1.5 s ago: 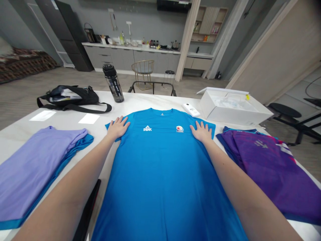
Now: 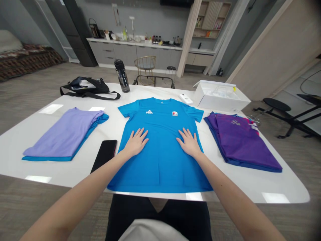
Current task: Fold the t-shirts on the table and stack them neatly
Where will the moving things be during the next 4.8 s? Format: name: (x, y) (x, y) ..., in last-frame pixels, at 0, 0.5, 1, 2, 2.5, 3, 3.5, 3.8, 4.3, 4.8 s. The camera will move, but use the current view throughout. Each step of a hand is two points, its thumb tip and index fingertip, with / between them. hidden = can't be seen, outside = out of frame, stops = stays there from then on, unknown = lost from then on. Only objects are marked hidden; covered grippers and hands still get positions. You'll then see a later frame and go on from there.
left hand: (148, 139)/(148, 131) (138, 181)/(141, 164) (124, 187)/(129, 182) (175, 188)/(171, 169) (193, 187)/(189, 172) (134, 182)/(140, 173) (115, 185)/(124, 175) (111, 188)/(120, 179) (105, 190)/(111, 187) (104, 196)/(109, 193)
right hand: (177, 138)/(179, 130) (185, 175)/(184, 163) (196, 185)/(192, 183) (191, 179)/(189, 177) (198, 179)/(194, 174) (210, 184)/(204, 179) (211, 189)/(206, 185) (215, 193)/(209, 186) (222, 194)/(218, 193) (219, 198)/(216, 197)

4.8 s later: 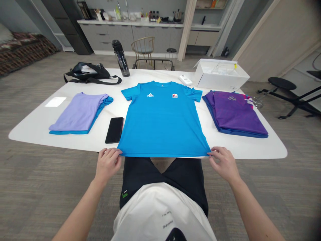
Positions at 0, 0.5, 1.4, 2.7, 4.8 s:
left hand: (119, 155)/(122, 154) (144, 141)/(143, 132) (134, 93)/(129, 92) (155, 84)/(152, 79) (212, 148)/(203, 146)
right hand: (209, 155)/(208, 155) (190, 139)/(190, 132) (187, 95)/(193, 93) (167, 84)/(171, 81) (198, 88)/(198, 89)

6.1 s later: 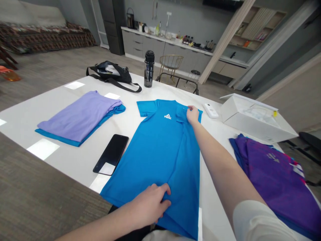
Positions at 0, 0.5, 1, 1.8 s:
left hand: (170, 200)/(171, 196) (173, 224)/(173, 224) (188, 186)/(192, 168) (182, 165)/(184, 151)
right hand: (188, 108)/(186, 106) (180, 115)/(181, 111) (177, 119)/(180, 114) (181, 109)/(183, 106)

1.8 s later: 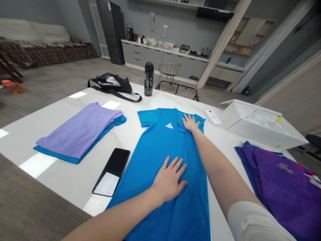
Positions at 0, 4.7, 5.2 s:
bright blue t-shirt with white logos: (168, 157) (181, 172) (182, 170)
left hand: (188, 182)/(189, 164) (177, 240)/(187, 225) outside/(189, 228)
right hand: (182, 118)/(184, 114) (196, 120)/(196, 114) (190, 125)/(191, 121)

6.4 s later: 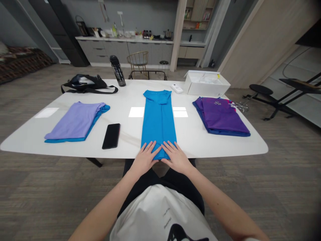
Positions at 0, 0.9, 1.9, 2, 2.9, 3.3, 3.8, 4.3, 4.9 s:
bright blue t-shirt with white logos: (159, 123) (158, 124) (158, 108) (158, 105) stops
left hand: (157, 159)/(161, 146) (147, 163)/(156, 159) (154, 104)/(157, 108) (154, 99)/(156, 101) (153, 88)/(154, 89) (152, 89)/(153, 86) (159, 98)/(158, 95) (157, 99)/(158, 99) (157, 105)/(158, 102)
right hand: (163, 158)/(161, 145) (175, 159)/(163, 156) (168, 111)/(164, 112) (166, 104)/(163, 105) (164, 91)/(162, 91) (164, 90)/(162, 90) (159, 95)/(159, 94) (160, 97)/(160, 96) (160, 103)/(161, 100)

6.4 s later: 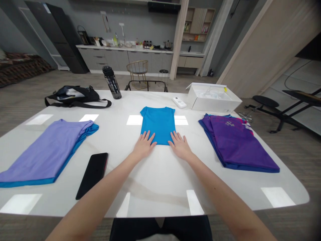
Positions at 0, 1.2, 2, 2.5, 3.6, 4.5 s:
bright blue t-shirt with white logos: (158, 125) (158, 125) (158, 125) (159, 129) (175, 118) outside
left hand: (156, 142)/(155, 134) (155, 110)/(153, 107) (158, 123)/(158, 118) (150, 112)/(144, 111) (156, 95)/(154, 97) (289, 115)/(268, 111)
right hand: (169, 141)/(171, 133) (164, 109)/(167, 106) (163, 122)/(164, 117) (167, 114)/(173, 112) (200, 100)/(197, 98) outside

